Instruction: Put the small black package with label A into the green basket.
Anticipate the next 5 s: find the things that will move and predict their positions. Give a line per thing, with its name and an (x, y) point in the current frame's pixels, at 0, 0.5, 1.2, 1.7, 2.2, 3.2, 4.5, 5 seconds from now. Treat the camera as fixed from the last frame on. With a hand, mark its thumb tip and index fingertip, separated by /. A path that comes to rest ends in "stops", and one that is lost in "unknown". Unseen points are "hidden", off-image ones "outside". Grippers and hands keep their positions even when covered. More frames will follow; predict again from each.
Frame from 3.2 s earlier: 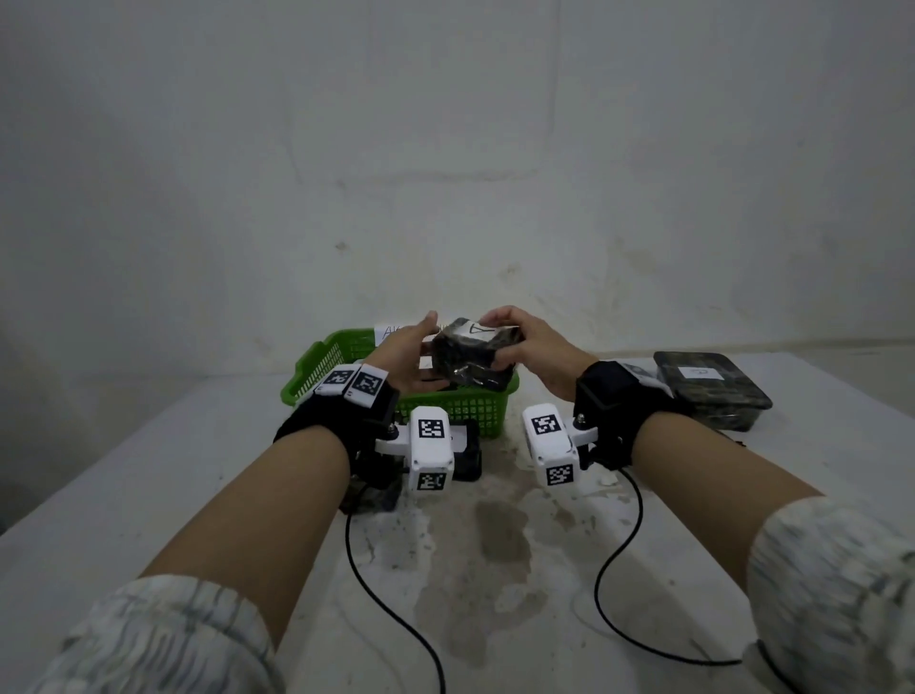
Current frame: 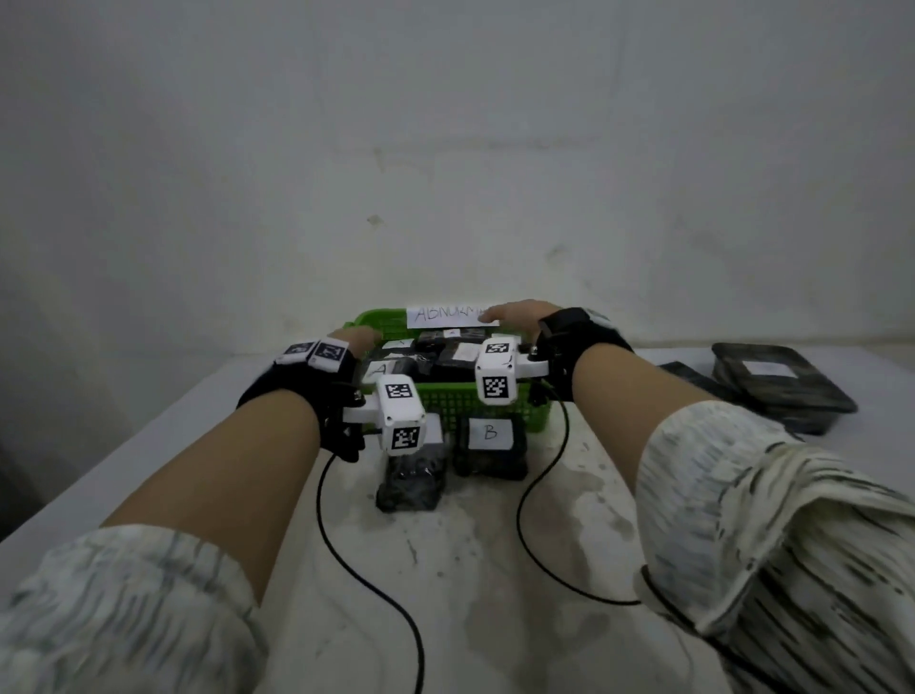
small black package with label A: hidden hidden (637, 371) (588, 367) (580, 357) (573, 353) (559, 344) (560, 336)

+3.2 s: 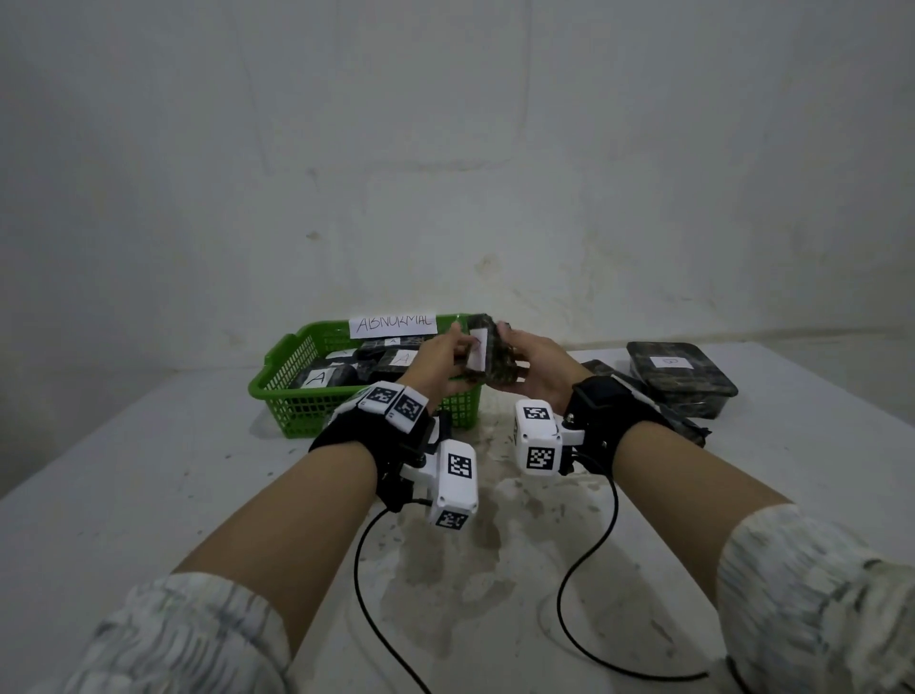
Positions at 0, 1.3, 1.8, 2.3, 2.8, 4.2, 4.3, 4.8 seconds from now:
small black package with label A: (486, 351) (476, 344) (475, 336) (468, 338) (476, 342) (474, 346) (471, 345) (452, 360)
left hand: (464, 327)/(481, 342) (466, 329)/(455, 334) (481, 336)/(450, 323) (441, 327)/(457, 318) (469, 329)/(458, 318) (470, 357)/(468, 326) (464, 357)/(461, 323) (433, 342)/(450, 336)
right hand: (495, 328)/(481, 337) (477, 332)/(456, 346) (472, 348)/(463, 335) (480, 330)/(477, 325) (474, 330)/(482, 338) (473, 353)/(485, 341) (471, 351)/(481, 339) (458, 361)/(469, 336)

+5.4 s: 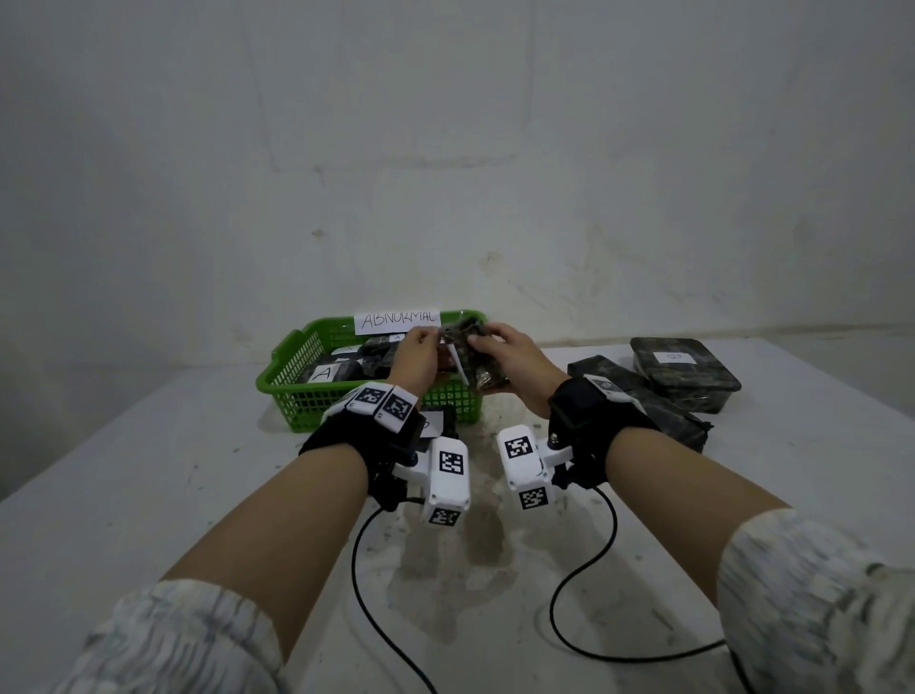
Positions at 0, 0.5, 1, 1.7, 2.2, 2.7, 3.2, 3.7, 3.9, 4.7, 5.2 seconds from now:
left hand: (434, 328)/(450, 334) (463, 341)/(466, 332) (435, 312)/(451, 324) (462, 338)/(468, 338) (464, 340)/(466, 344) (459, 331)/(462, 359) (458, 329)/(463, 326) (462, 334)/(465, 342) (463, 337)/(463, 345) (462, 327)/(475, 339) (440, 355)/(403, 300)
right hand: (470, 335)/(468, 329) (475, 351)/(475, 327) (465, 343)/(459, 317) (472, 343)/(461, 336) (477, 316)/(461, 343) (480, 324)/(474, 333) (483, 316)/(482, 333) (475, 331)/(473, 338) (479, 347)/(473, 338) (468, 324)/(475, 333) (461, 346)/(475, 336)

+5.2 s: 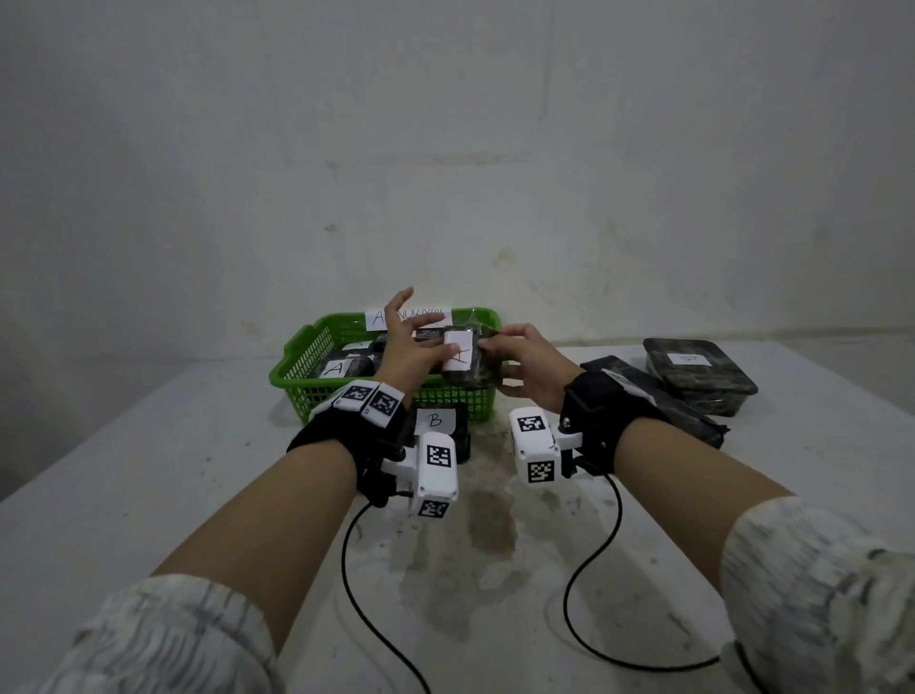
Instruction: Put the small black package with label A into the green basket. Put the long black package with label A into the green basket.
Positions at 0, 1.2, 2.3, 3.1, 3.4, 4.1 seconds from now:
small black package with label A: (467, 355) (390, 347) (389, 370) stops
long black package with label A: (620, 373) (620, 373) (620, 373) (605, 371) (601, 365) (537, 336)
right hand: (476, 344)/(490, 333) (401, 334)/(404, 336) (448, 317)/(454, 325) (586, 393)/(610, 373) (582, 355)/(597, 377) (568, 297)/(541, 330)

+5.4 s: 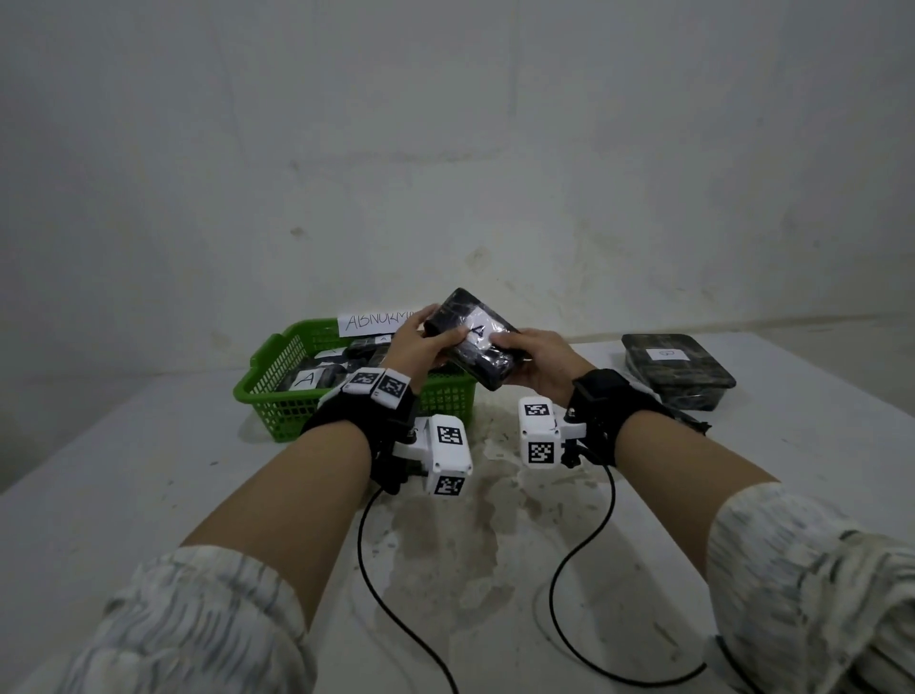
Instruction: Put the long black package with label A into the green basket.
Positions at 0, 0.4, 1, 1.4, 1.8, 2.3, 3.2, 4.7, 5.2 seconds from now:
long black package with label A: (478, 338) (478, 338) (478, 340) (475, 344) (475, 353) (477, 359) (487, 346) (490, 367) (485, 358)
left hand: (465, 331)/(446, 311) (471, 338)/(470, 321) (469, 337)/(457, 304) (462, 334)/(446, 309) (458, 331)/(447, 313) (457, 327)/(447, 324) (451, 328)/(462, 307) (473, 332)/(469, 325) (470, 348)/(458, 315)
right hand: (490, 339)/(488, 339) (488, 331)/(479, 345) (476, 345)/(470, 350) (475, 332)/(466, 345) (479, 323)/(468, 346) (478, 320)/(471, 339) (473, 307)/(466, 325) (475, 326)/(467, 329) (479, 339)/(481, 330)

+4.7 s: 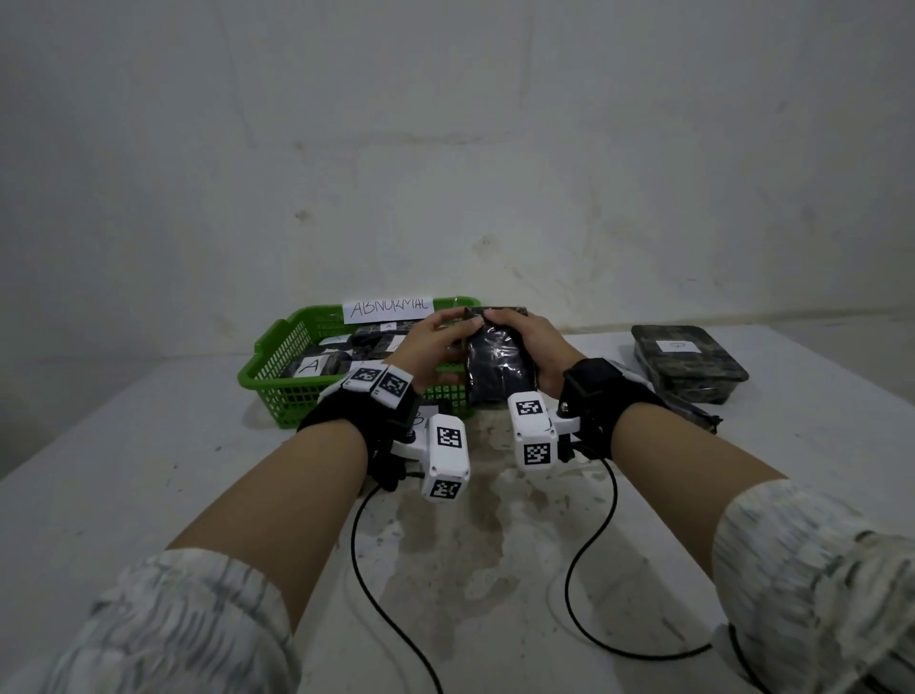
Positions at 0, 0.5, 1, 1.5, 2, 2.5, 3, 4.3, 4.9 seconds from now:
long black package with label A: (499, 356) (493, 347) (490, 341) (479, 330) (478, 331) (475, 340) (477, 345) (469, 328) (469, 325)
left hand: (482, 321)/(477, 313) (477, 337)/(466, 303) (472, 335)/(460, 299) (466, 345)/(453, 311) (461, 359)/(452, 317) (461, 324)/(473, 310) (477, 339)/(478, 318) (459, 319)/(476, 331) (459, 318)/(482, 328)
right hand: (484, 314)/(475, 318) (488, 328)/(489, 319) (477, 343)/(484, 313) (472, 370)/(489, 310) (486, 344)/(489, 313) (490, 296)/(490, 312) (476, 320)/(479, 309) (471, 351)/(460, 316) (488, 296)/(469, 310)

